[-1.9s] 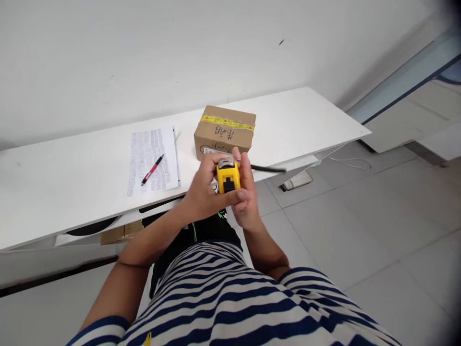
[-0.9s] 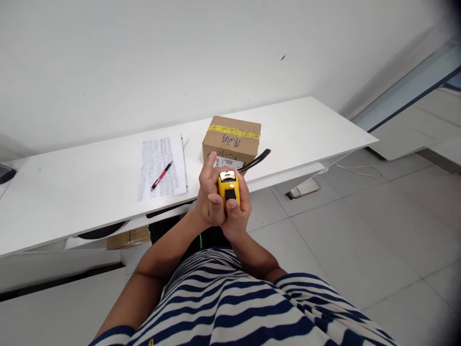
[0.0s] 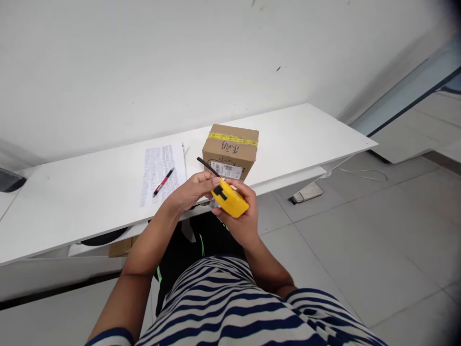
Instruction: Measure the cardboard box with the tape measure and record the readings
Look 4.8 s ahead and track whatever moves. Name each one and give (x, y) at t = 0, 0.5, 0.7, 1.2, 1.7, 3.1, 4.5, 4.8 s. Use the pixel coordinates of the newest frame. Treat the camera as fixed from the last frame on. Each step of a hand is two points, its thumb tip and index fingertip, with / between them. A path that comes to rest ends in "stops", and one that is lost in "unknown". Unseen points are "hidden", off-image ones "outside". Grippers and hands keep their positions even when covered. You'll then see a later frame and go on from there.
yellow tape measure: (230, 199) (235, 204) (228, 205) (224, 221) (218, 229) (221, 224) (282, 140) (284, 137)
left hand: (223, 177)/(216, 187) (215, 190)/(206, 207) (213, 196)/(211, 219) (205, 212)/(197, 223) (204, 217)/(198, 227) (143, 230)/(130, 247) (214, 129)/(220, 137) (215, 131)/(209, 133)
right hand: (216, 213)/(233, 183) (222, 217)/(232, 202) (218, 224)/(222, 201) (218, 239)/(216, 213) (212, 243)/(219, 224) (227, 229)/(217, 216) (288, 133)/(286, 128) (304, 128)/(291, 127)

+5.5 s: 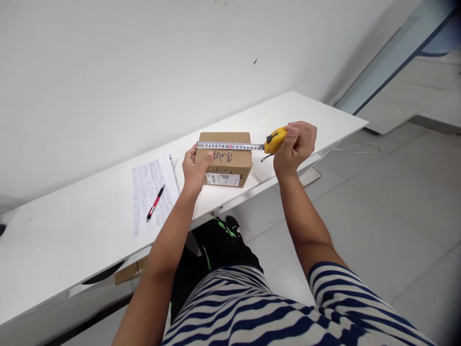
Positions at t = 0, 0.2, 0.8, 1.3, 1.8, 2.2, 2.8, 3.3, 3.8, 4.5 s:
yellow tape measure: (277, 140) (264, 139) (262, 139) (262, 136) (263, 140) (270, 143) (234, 150) (219, 198) (267, 192) (213, 186)
left hand: (212, 151)/(199, 143) (213, 150)/(199, 143) (213, 151)/(199, 143) (211, 152)/(198, 145) (210, 154)/(198, 146) (211, 154)/(199, 146) (207, 149)/(201, 158) (202, 155)/(204, 174) (228, 121)/(219, 109) (235, 129)/(221, 135)
right hand: (294, 133)/(282, 128) (281, 133)/(270, 129) (277, 134)/(266, 125) (249, 140)/(259, 127) (257, 134)/(259, 132) (258, 149)/(270, 128) (228, 160)/(226, 142) (209, 204)/(223, 190) (248, 197)/(280, 191) (200, 189)/(219, 170)

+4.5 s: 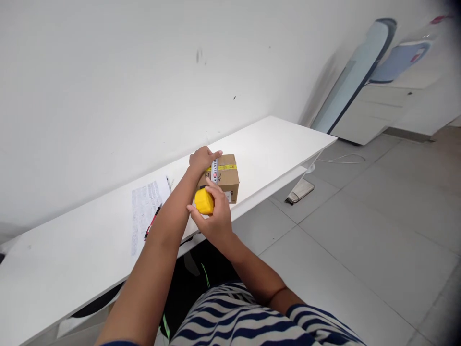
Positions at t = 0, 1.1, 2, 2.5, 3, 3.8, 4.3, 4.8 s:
yellow tape measure: (205, 202) (210, 194) (246, 198) (233, 188) (203, 193) (218, 151) (146, 213) (136, 206)
cardboard box with yellow tape: (224, 177) (224, 177) (217, 178) (203, 184) (185, 192) stops
red and black pen: (152, 223) (152, 223) (152, 223) (152, 223) (152, 223) (152, 223) (153, 228) (154, 233)
left hand: (222, 152)/(211, 158) (221, 154)/(213, 159) (223, 169)/(218, 161) unknown
right hand: (191, 204)/(205, 187) (204, 191)/(205, 181) (234, 202)/(254, 193) (225, 191)/(239, 182) (204, 202)/(195, 182) (219, 163)/(216, 148) (152, 212)/(131, 213) (166, 218)/(159, 216)

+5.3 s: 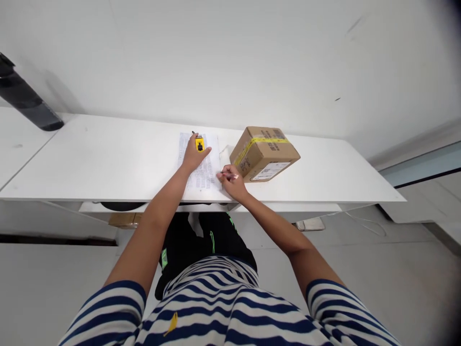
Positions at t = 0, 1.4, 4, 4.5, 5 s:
yellow tape measure: (200, 145) hidden (199, 147) (230, 149) (340, 170)
red and black pen: (228, 175) (231, 178) (232, 178) (220, 169) (203, 155)
right hand: (217, 174)/(219, 176) (213, 181)/(218, 186) (214, 179)/(215, 182) (223, 177)/(237, 149) (346, 188)/(347, 156)

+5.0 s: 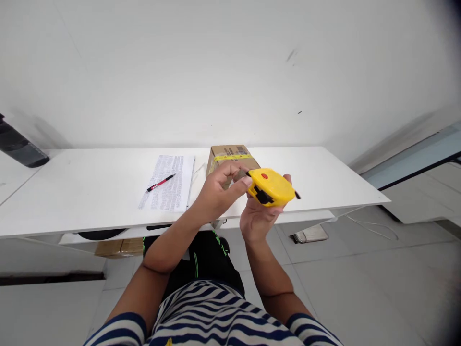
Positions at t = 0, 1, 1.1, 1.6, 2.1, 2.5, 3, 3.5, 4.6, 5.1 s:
yellow tape measure: (271, 187) (266, 147) (265, 150) (265, 147) (265, 147) (266, 147) (260, 151) (257, 191) (251, 223) (260, 195)
left hand: (253, 177)/(240, 184) (220, 155)/(205, 152) (222, 152)/(205, 151) (220, 145)/(215, 149) (222, 147)/(213, 153) (222, 149)/(213, 152) (219, 162)/(211, 174) (236, 185)/(230, 196) (237, 166)/(216, 172) (233, 122)/(224, 134)
right hand: (277, 204)/(286, 171) (267, 144)/(271, 145) (267, 143)/(271, 145) (265, 143)/(269, 141) (265, 143)/(270, 141) (267, 142)/(270, 143) (255, 153)/(263, 142) (262, 201)/(263, 179) (245, 221)/(267, 215) (252, 204)/(272, 194)

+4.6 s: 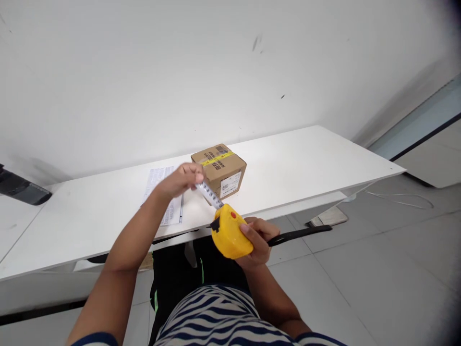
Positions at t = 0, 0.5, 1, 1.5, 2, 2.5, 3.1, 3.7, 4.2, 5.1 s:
yellow tape measure: (231, 233) (247, 197) (249, 192) (238, 177) stops
left hand: (207, 176)/(194, 184) (208, 127)/(203, 141) (210, 143)/(204, 154) (213, 148)/(201, 151) (215, 147)/(205, 153) (216, 147)/(207, 155) (217, 148)/(206, 155) (216, 150)/(209, 159) (216, 148)/(210, 158) (212, 146)/(205, 156)
right hand: (229, 229)/(243, 224) (237, 208)/(257, 195) (241, 203)/(260, 190) (231, 186)/(245, 177) stops

